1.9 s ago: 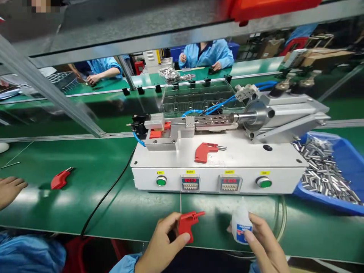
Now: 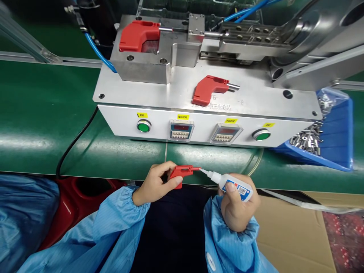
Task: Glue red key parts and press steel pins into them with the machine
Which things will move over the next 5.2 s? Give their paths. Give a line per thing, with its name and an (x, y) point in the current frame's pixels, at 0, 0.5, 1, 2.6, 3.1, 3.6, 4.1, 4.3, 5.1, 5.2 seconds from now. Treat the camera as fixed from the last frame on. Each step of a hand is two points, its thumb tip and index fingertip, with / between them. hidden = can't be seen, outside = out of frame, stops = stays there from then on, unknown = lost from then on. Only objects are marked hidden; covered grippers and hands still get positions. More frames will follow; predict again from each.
white glue bottle: (233, 186) (233, 187) (233, 187) (233, 175) stops
red plastic key part: (181, 174) (181, 174) (181, 173) (171, 172) (172, 171) (172, 170) (176, 161) stops
steel pin: hidden hidden hidden hidden hidden hidden hidden outside (166, 4) (167, 9)
left hand: (183, 176)/(177, 179) (183, 176)/(177, 178) (183, 176)/(177, 179) (174, 174)/(169, 171) unknown
right hand: (227, 179)/(223, 179) (227, 179)/(223, 180) (228, 180)/(225, 180) (251, 191)/(256, 175) (309, 135)/(315, 135) outside unknown

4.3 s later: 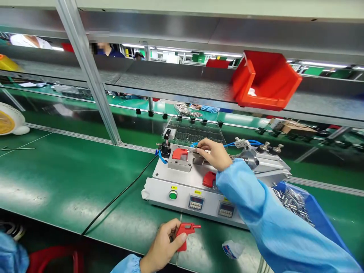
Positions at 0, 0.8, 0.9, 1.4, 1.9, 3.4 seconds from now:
red plastic key part: (184, 232) (184, 233) (184, 232) (184, 234) (184, 233) (186, 151)
left hand: (186, 232)/(182, 238) (186, 232)/(180, 240) (185, 232)/(180, 240) (185, 232)/(179, 240) (185, 232)/(180, 239) (180, 156)/(182, 147)
right hand: (197, 149)/(197, 150) (191, 146)/(191, 146) (191, 148)/(192, 149) (195, 151)/(194, 154) (196, 151)/(191, 153) (236, 201)/(230, 200)

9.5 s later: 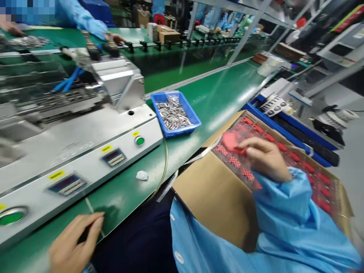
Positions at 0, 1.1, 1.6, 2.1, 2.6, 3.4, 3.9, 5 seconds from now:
white glue bottle: (142, 176) (143, 168) (141, 180) (136, 182) (137, 181) (138, 180) (138, 180) (129, 184)
red plastic key part: (232, 143) (93, 207) (94, 204) (94, 204) (97, 202) stops
right hand: (243, 142)/(237, 148) (134, 175)/(137, 169) (132, 183)/(133, 178) (125, 187)/(127, 181) (126, 185)/(130, 180) (128, 183)/(134, 180) (128, 182)/(135, 179) (124, 186)/(127, 183)

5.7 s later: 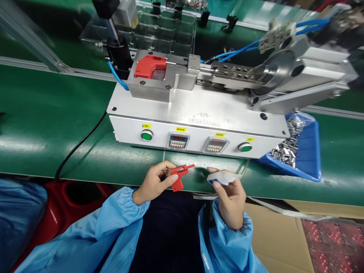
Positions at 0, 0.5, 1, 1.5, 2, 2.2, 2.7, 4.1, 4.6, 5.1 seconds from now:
red plastic key part: (149, 66) (149, 66) (149, 66) (149, 66) (149, 66) (149, 66) (150, 58) (217, 101) stops
red plastic key part: (179, 176) (164, 177) (165, 173) (174, 168) (174, 165) (175, 167) (175, 167) (176, 159) (178, 164) (165, 113)
steel pin: hidden hidden hidden (274, 80) (177, 54) (170, 55) hidden hidden hidden hidden
left hand: (179, 173)/(177, 173) (166, 175)/(163, 172) (166, 172)/(165, 170) (170, 167)/(170, 168) (166, 165)/(168, 166) (168, 166)/(168, 168) (167, 166)/(168, 167) (165, 169)/(170, 159) (182, 183)/(180, 165) (151, 118)/(160, 103)
right hand: (214, 177)/(216, 172) (247, 181)/(243, 168) (283, 127)/(285, 137) (290, 79)/(281, 84) (185, 52)/(177, 59) (173, 57)/(166, 59) (163, 46)/(161, 48) (228, 104)/(222, 99) unknown

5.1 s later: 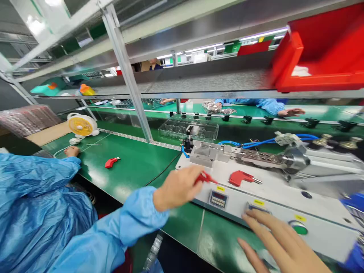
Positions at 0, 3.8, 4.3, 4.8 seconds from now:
red plastic key part: (204, 178) (201, 150) stops
left hand: (199, 179)/(205, 172) (195, 228)/(194, 230) unknown

